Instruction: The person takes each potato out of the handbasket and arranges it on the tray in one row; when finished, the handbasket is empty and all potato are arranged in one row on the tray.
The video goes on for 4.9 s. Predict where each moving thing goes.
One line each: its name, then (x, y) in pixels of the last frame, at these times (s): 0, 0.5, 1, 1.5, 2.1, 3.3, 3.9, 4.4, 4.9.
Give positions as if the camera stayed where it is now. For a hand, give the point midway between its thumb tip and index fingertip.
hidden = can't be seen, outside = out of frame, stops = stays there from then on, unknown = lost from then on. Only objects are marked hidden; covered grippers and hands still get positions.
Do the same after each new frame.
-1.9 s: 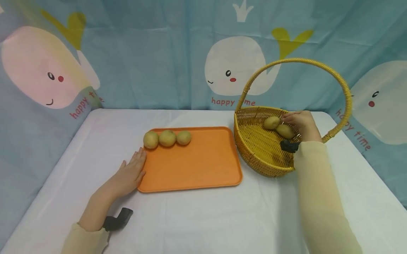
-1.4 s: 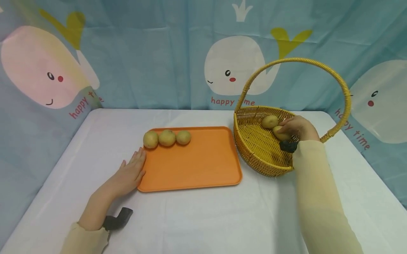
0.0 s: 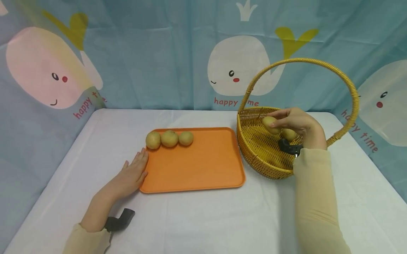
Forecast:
oval yellow potato: (272, 125) (255, 121) (232, 124) (208, 129) (202, 137) stops
right hand: (265, 120) (249, 116) (227, 120) (201, 125) (196, 133) (198, 135) (199, 135) (202, 135) (207, 125)

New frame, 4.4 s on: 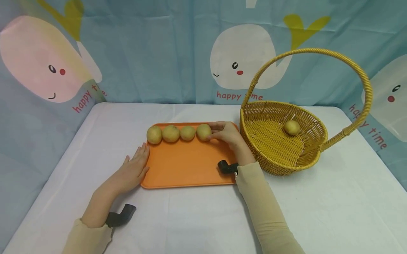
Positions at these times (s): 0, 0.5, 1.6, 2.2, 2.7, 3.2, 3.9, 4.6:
round yellow potato: (292, 128) (292, 128) (292, 128) (292, 128) (292, 128) (290, 128) (286, 130) (282, 128)
right hand: (204, 130) (209, 120) (290, 97) (291, 106) (288, 112) (285, 119) (276, 126) (274, 125)

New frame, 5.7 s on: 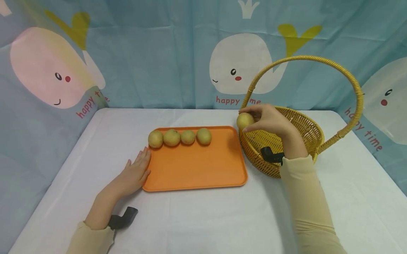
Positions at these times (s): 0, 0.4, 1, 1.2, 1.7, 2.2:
round yellow potato: (245, 122) (226, 127) (216, 136) (216, 138) (215, 140) (212, 140)
right hand: (237, 122) (217, 127) (210, 137) (209, 138) (207, 139) (205, 139)

